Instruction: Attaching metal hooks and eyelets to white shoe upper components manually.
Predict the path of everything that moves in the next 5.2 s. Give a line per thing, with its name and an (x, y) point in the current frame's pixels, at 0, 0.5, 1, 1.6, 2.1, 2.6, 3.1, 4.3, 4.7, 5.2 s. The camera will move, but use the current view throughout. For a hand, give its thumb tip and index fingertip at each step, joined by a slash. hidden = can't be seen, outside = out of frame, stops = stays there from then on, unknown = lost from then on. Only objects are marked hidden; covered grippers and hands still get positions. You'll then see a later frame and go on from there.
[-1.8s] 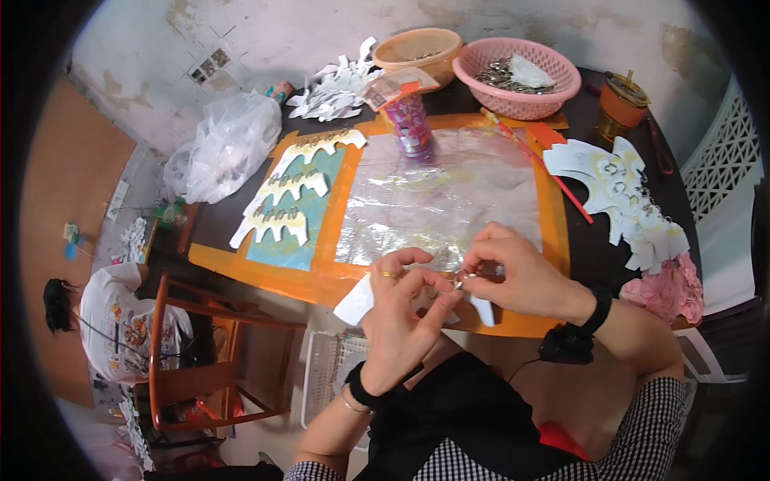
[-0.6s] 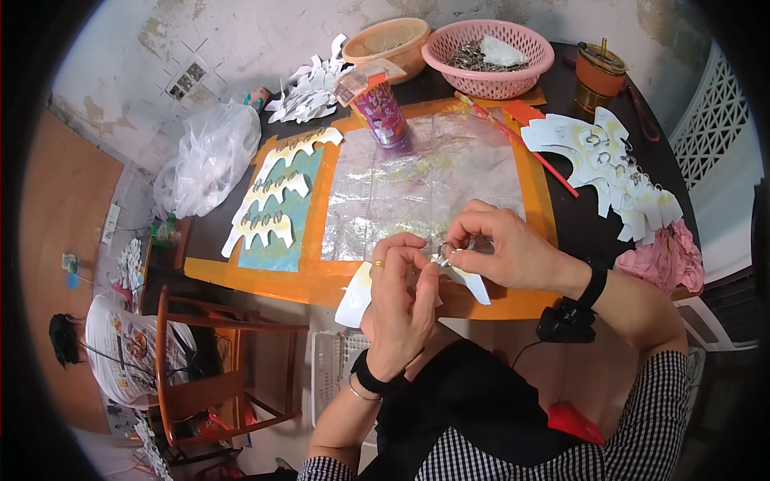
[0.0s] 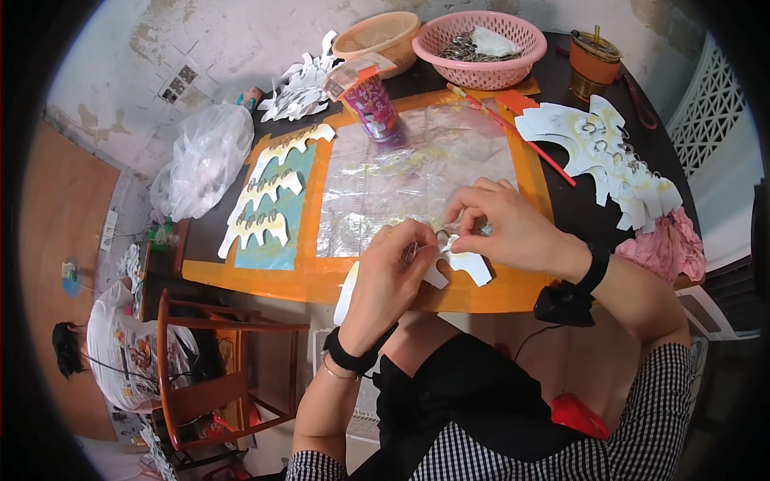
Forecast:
left hand: (430, 250)/(425, 242) (433, 251)/(437, 238) (425, 262)/(436, 243) (438, 262)/(442, 243) (435, 256)/(441, 240) (437, 257)/(439, 247) (438, 256)/(445, 242) (433, 256)/(444, 244) (428, 266)/(443, 254) (419, 278)/(441, 256)
right hand: (456, 250)/(457, 232) (457, 253)/(457, 242) (458, 244)/(457, 233) (460, 239)/(455, 229) (461, 242)/(457, 232) (460, 252)/(461, 246) (465, 254)/(466, 249) (467, 261)/(461, 252) (466, 263)/(463, 253) (468, 263)/(470, 258)

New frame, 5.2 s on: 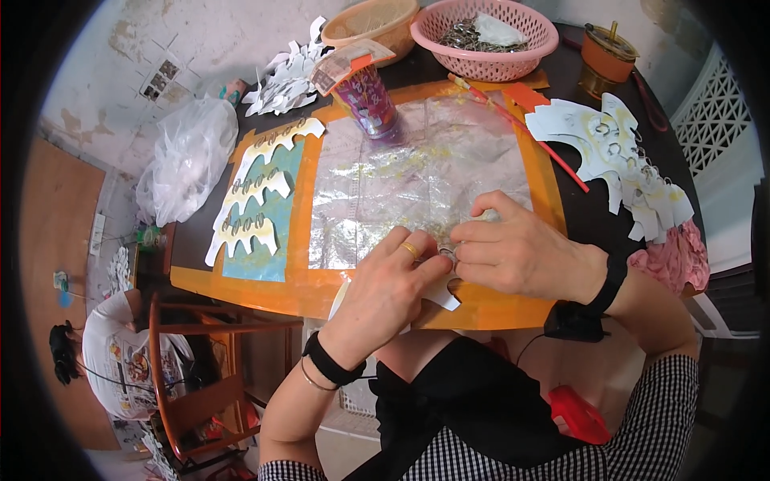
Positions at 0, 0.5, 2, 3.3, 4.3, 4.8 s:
white shoe upper piece with metal rings: (416, 277) (426, 276) (405, 315) (410, 329) (415, 301) (410, 299)
left hand: (421, 289)/(445, 267) (447, 277)/(440, 269) (451, 340)/(440, 319) (441, 349)/(387, 322) (448, 344)/(443, 296) (436, 351)/(437, 300)
right hand: (475, 274)/(478, 269) (486, 276)/(488, 267) (472, 319)/(477, 303) (457, 343)/(461, 334) (452, 325)/(449, 340) (449, 335)/(442, 342)

